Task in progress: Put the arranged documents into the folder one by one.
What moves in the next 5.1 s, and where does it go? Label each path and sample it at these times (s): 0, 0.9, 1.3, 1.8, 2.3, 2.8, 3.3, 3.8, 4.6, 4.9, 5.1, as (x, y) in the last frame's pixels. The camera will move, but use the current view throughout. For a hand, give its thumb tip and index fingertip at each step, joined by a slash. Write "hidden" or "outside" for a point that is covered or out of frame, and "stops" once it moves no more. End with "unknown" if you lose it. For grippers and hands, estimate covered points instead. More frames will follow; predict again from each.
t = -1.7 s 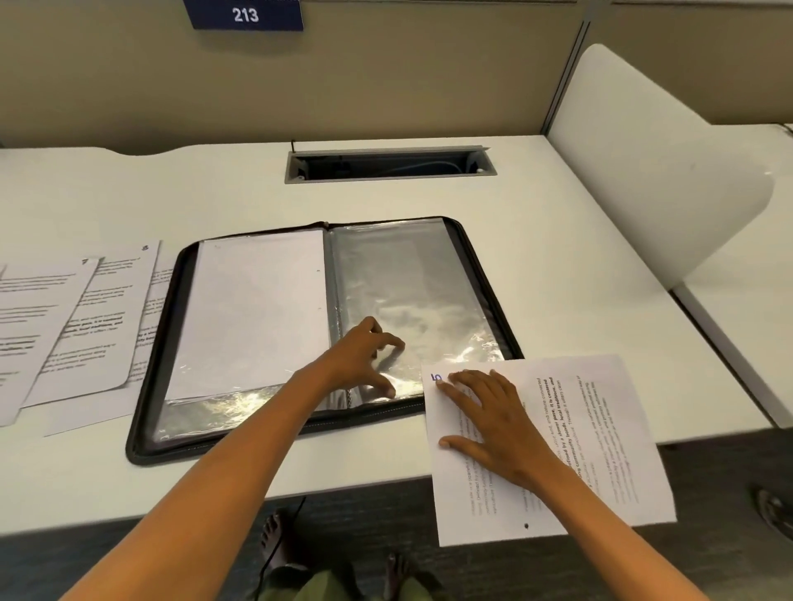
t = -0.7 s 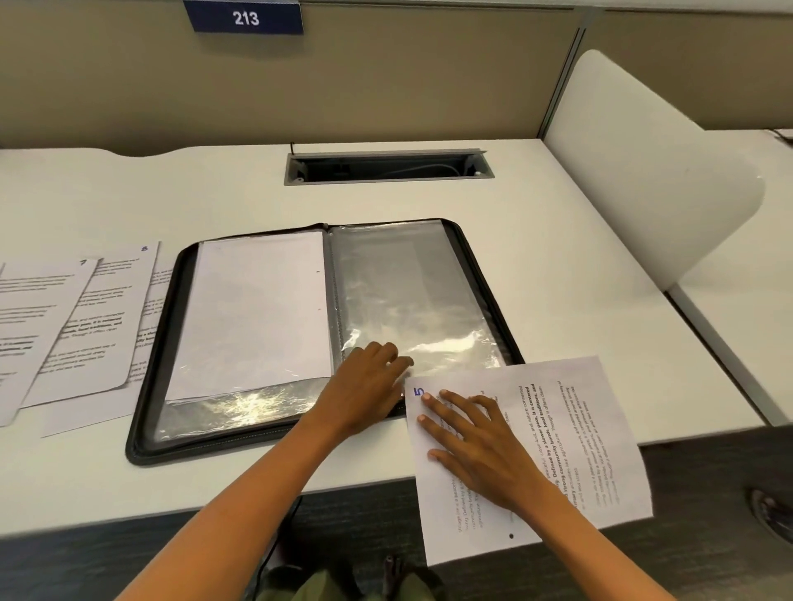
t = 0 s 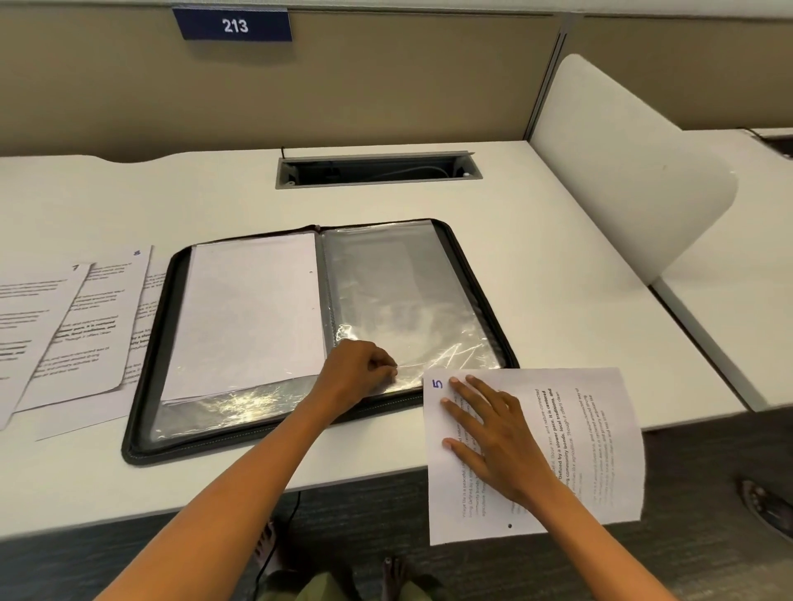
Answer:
printed sheet numbered 5: (535, 452) (487, 454) (476, 457) (482, 442) (474, 443) (448, 442) (433, 429) (435, 424) (433, 399) (431, 398) (429, 391)
left hand: (394, 365)/(394, 363) (390, 392)/(402, 367) (395, 378)/(397, 374) (390, 386)/(388, 360) (380, 372)/(379, 365) (382, 379)/(380, 365) (373, 374)/(378, 365) (373, 375)/(378, 366) (384, 373)/(382, 365) (390, 377)/(376, 336) (392, 377)/(390, 340)
right hand: (446, 434)/(446, 393) (439, 394)/(462, 371) (423, 411)/(418, 386) (416, 385)/(431, 366) (401, 436)/(389, 397) (392, 380)/(403, 355) (367, 374)/(357, 344) (364, 375)/(353, 351) (392, 360)/(410, 336) (411, 390)/(414, 360) (405, 402)/(410, 365)

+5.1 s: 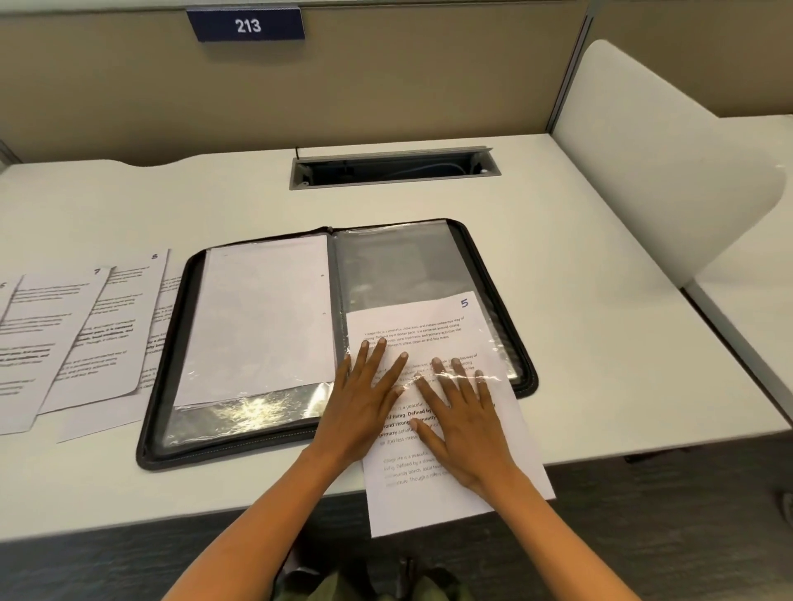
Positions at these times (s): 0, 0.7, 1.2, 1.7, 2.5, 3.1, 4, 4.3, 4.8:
printed sheet numbered 5: (440, 404) (425, 369) (417, 327) (409, 296) (408, 297) (363, 274) (248, 313) (244, 314) (188, 299)
clear plastic folder sleeve: (419, 309) (418, 309) (417, 312) (418, 309) (414, 311) (365, 284) (252, 330) (252, 330) (231, 326)
left hand: (402, 388)/(401, 348) (400, 390)/(403, 350) (401, 390)/(403, 349) (399, 390)/(403, 350) (393, 389)/(400, 349) (337, 341)/(331, 301) (186, 380)/(186, 354) (198, 404)/(183, 369) (6, 351)/(8, 339)
right hand: (416, 413)/(422, 373) (412, 417)/(423, 391) (407, 381)/(419, 369) (404, 375)/(413, 338) (491, 352)/(504, 356) (364, 302)/(369, 299) (204, 401)/(221, 352) (183, 396)/(211, 355) (10, 373)/(58, 337)

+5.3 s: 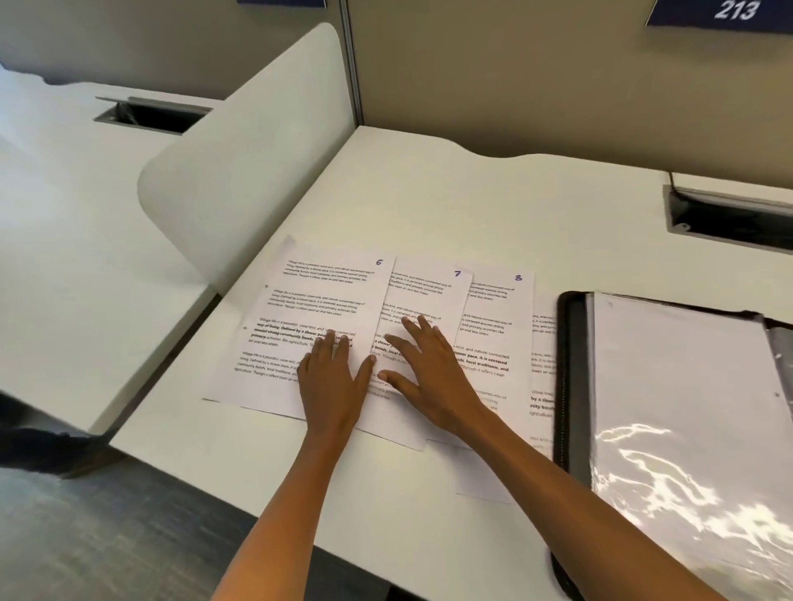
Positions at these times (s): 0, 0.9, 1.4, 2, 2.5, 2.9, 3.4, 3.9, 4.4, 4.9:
printed sheet numbered 6: (307, 328) (462, 350) outside outside outside outside outside outside outside outside
left hand: (369, 354)/(341, 336) (494, 373)/(482, 360) (720, 509)/(716, 428) outside outside outside outside outside outside outside
right hand: (383, 367)/(388, 335) (522, 341)/(523, 329) outside outside outside outside outside outside outside outside

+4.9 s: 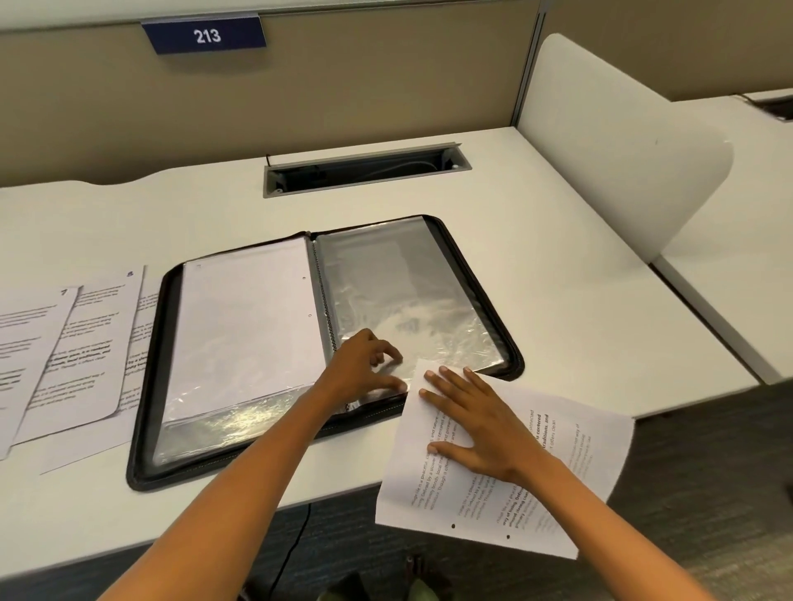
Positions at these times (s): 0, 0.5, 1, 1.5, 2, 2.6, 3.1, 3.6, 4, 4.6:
printed sheet numbered 6: (502, 461) (512, 470) (496, 472) (498, 486) (514, 487) (484, 455) (501, 471) (480, 452) (451, 444) (442, 436)
left hand: (408, 383)/(400, 359) (397, 373)/(395, 373) (393, 368)/(394, 366) (399, 394)/(401, 378) (389, 388)/(399, 374) (399, 389)/(413, 374) (407, 399)/(412, 387) (403, 400)/(413, 370) (385, 388)/(383, 376) (376, 381)/(380, 372)
right hand: (428, 439)/(422, 381) (434, 445)/(427, 389) (429, 425)/(441, 379) (441, 398)/(467, 375) (446, 405)/(464, 371) (430, 429)/(433, 384) (447, 390)/(470, 366) (416, 426)/(418, 378) (394, 388)/(408, 350) (372, 388)/(370, 358)

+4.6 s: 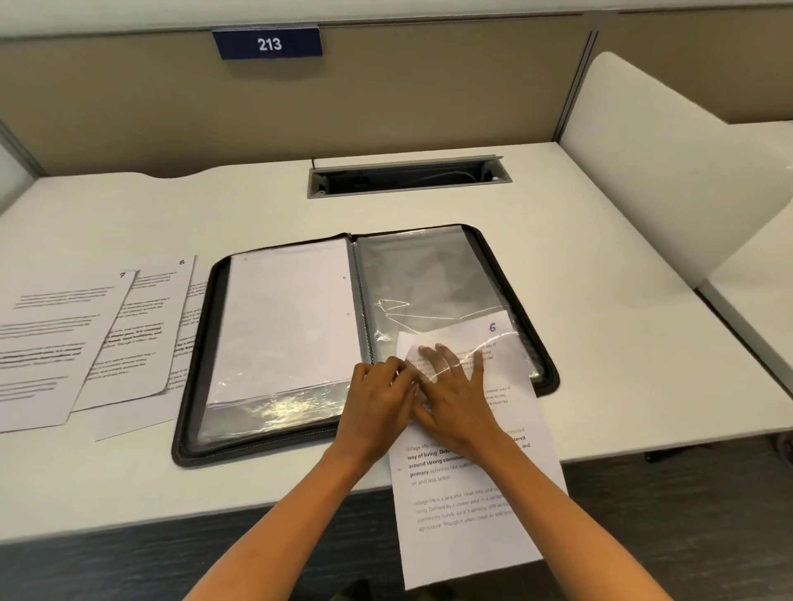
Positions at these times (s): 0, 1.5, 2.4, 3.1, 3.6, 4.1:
printed sheet numbered 6: (473, 444) (463, 404) (451, 349) (432, 298) stops
left hand: (412, 383)/(416, 375) (419, 388)/(427, 356) stops
right hand: (407, 390)/(405, 360) (423, 374)/(435, 340) (428, 367)/(439, 349) (414, 353)/(429, 314) (428, 375)/(432, 347) (514, 340)/(531, 342)

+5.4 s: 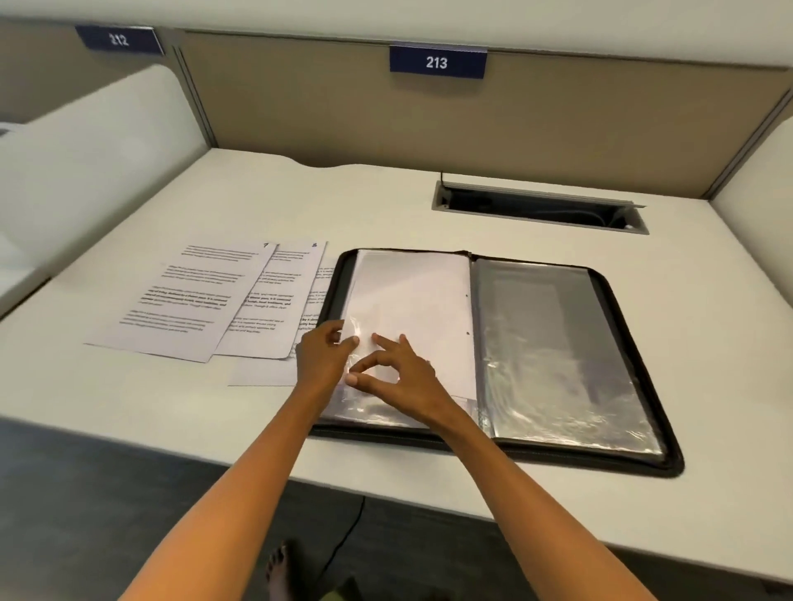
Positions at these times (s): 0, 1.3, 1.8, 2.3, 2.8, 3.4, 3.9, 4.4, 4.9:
printed sheet numbered 6: (409, 322) (393, 305) stops
printed sheet numbered 7: (192, 297) (192, 294) (268, 299) (461, 361) (557, 429) (644, 542) (647, 562) (641, 554) (646, 554)
clear plastic folder sleeve: (406, 337) (389, 322) stops
left hand: (357, 339)/(348, 325) (217, 319)/(220, 324) (302, 306)/(302, 313) (423, 350)/(427, 309) (553, 430)/(522, 369) (533, 390)/(538, 380) (547, 436)/(544, 393) (544, 418)/(545, 417) (533, 402)/(536, 405)
right hand: (346, 374)/(349, 371) (237, 320)/(243, 299) (310, 283)/(318, 277) (504, 331)/(507, 316) (548, 362)/(571, 336) (570, 456)/(571, 412) (573, 508)/(583, 434) (573, 504)/(577, 443) (571, 503)/(568, 450)

